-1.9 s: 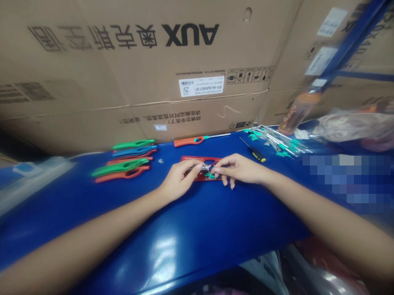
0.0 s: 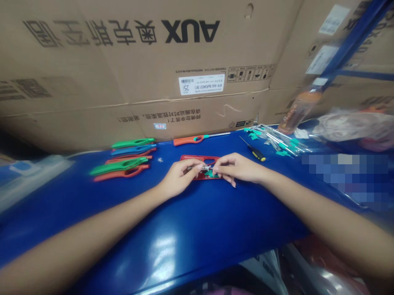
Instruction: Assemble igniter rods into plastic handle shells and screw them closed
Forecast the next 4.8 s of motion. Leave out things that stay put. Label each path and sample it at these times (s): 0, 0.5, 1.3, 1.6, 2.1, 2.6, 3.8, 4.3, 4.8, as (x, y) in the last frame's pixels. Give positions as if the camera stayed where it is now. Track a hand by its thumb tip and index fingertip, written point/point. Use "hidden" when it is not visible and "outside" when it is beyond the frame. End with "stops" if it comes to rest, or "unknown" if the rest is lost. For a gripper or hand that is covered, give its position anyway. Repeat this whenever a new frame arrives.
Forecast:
left hand: (203, 167)/(206, 167) (204, 168)/(207, 168) (207, 173)/(208, 167) (206, 173)/(208, 168) (208, 173)/(210, 167) (207, 170)/(208, 167) (206, 172)/(210, 167) (206, 172)/(209, 166) (198, 178)/(204, 173)
right hand: (213, 172)/(215, 175) (213, 170)/(214, 174) (212, 166)/(214, 172) (210, 168)/(213, 172) (209, 170)/(213, 174) (209, 166)/(214, 169) (209, 166)/(213, 169) (209, 167)/(212, 170) (218, 181)/(208, 169)

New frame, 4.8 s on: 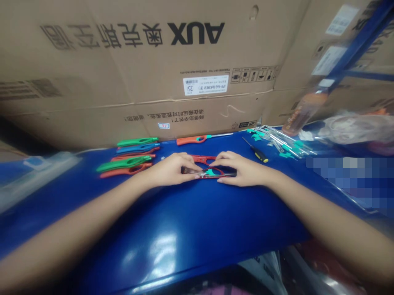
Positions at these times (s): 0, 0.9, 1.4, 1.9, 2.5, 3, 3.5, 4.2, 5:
red handle shell half (cover): (202, 159) (202, 159) (202, 159) (202, 159) (202, 159) (202, 159) (202, 159) (204, 160) (210, 170)
left hand: (199, 177)/(205, 173) (195, 180)/(199, 178) (196, 178)/(194, 178) (196, 179)/(194, 178) (200, 176)/(203, 174) (201, 177)/(207, 176) (193, 178)/(195, 177) (197, 171)/(200, 168) (204, 178)/(208, 170)
right hand: (220, 181)/(210, 168) (219, 182)/(207, 168) (216, 194)/(200, 175) (215, 196)/(200, 179) (220, 176)/(218, 177) (226, 172)/(223, 172) (225, 174)/(226, 174) (224, 164)/(217, 164) (221, 177)/(215, 165)

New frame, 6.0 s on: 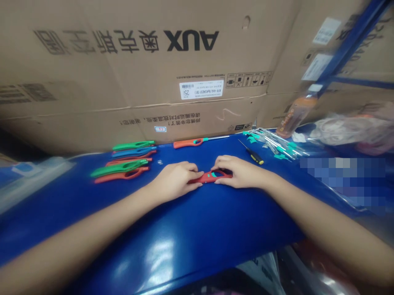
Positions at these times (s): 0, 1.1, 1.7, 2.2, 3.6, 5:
red handle shell half (base): (206, 180) (204, 173) (206, 182) (201, 168) (200, 172) (209, 176)
red handle shell half (cover): (206, 176) (202, 169) (206, 178) (201, 166) (199, 169) (209, 173)
metal igniter rod with green trigger: (215, 175) hidden (262, 167) hidden (220, 167) (233, 171)
left hand: (200, 183)/(203, 177) (204, 170)/(202, 175) (205, 186)/(206, 182) (197, 173)/(193, 172) (202, 175)/(193, 184) (203, 176)/(203, 171)
right hand: (216, 182)/(211, 173) (212, 177)/(208, 166) (214, 182)/(212, 181) (222, 165)/(218, 165) (222, 169)/(217, 169) (232, 165)/(238, 163)

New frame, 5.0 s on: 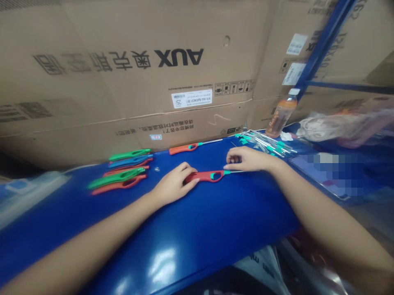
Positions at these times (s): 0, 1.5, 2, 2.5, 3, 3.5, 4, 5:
black and yellow screwdriver: hidden (241, 152) (239, 150) (221, 149) (221, 150) (221, 152) (221, 153) (233, 139)
tiny metal screw: hidden hidden hidden (191, 167) (194, 166) (195, 168) (194, 170) (209, 166)
left hand: (199, 180)/(199, 175) (159, 166)/(159, 166) (161, 168)/(162, 169) (193, 165)/(188, 165) (194, 168)/(190, 162) (195, 170)/(191, 164) (196, 171)/(192, 166) (197, 189)/(199, 175)
right hand: (226, 167)/(231, 165) (241, 156)/(245, 156) (239, 153)/(243, 152) (221, 149)/(222, 148) (222, 140)/(228, 144) (220, 142)/(228, 146) (223, 144)/(227, 147) (229, 129)/(236, 116)

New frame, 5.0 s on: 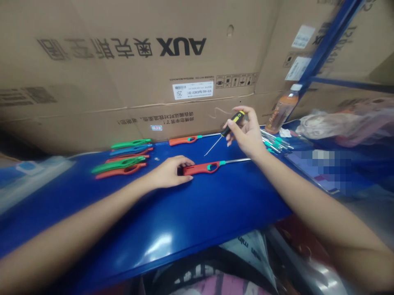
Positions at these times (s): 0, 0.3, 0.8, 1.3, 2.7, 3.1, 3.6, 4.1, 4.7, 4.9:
red handle shell half (base): (201, 171) (212, 175) (208, 178) stops
red handle shell half (cover): (201, 168) (212, 172) (208, 175) stops
metal igniter rod with green trigger: (223, 163) (235, 164) (244, 160) (243, 160) (244, 160) (245, 159) (250, 158) stops
black and yellow screwdriver: (228, 129) (214, 125) (205, 148) (203, 150) (202, 151) (203, 152) (201, 149) (204, 153) (200, 152) (202, 154)
tiny metal screw: (205, 156) (206, 163) (200, 175) (197, 177) hidden hidden hidden hidden hidden hidden
left hand: (194, 178)/(196, 165) (206, 183)/(208, 172) (204, 183)/(207, 173) stops
right hand: (226, 121)/(234, 109) (208, 121)/(214, 99) (199, 149)/(202, 130) (197, 152)/(200, 133) (198, 155)/(199, 135) (196, 157)/(193, 137) (201, 147)/(194, 131) (201, 150)/(193, 137) (202, 147)/(192, 133) (201, 150)/(194, 138)

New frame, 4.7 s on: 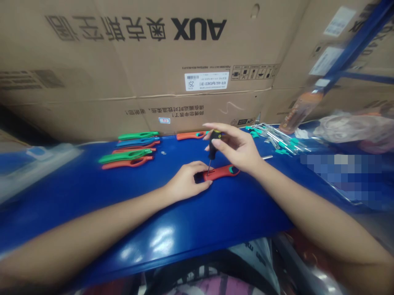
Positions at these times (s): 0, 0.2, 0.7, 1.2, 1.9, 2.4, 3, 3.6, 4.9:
right hand: (216, 142)/(206, 126) (215, 146)/(207, 132) (214, 147)/(202, 134) (212, 147)/(207, 134) (217, 141)/(203, 128) (215, 144)/(206, 133) (214, 147)/(202, 135) (217, 148)/(201, 135) (209, 153)/(199, 141)

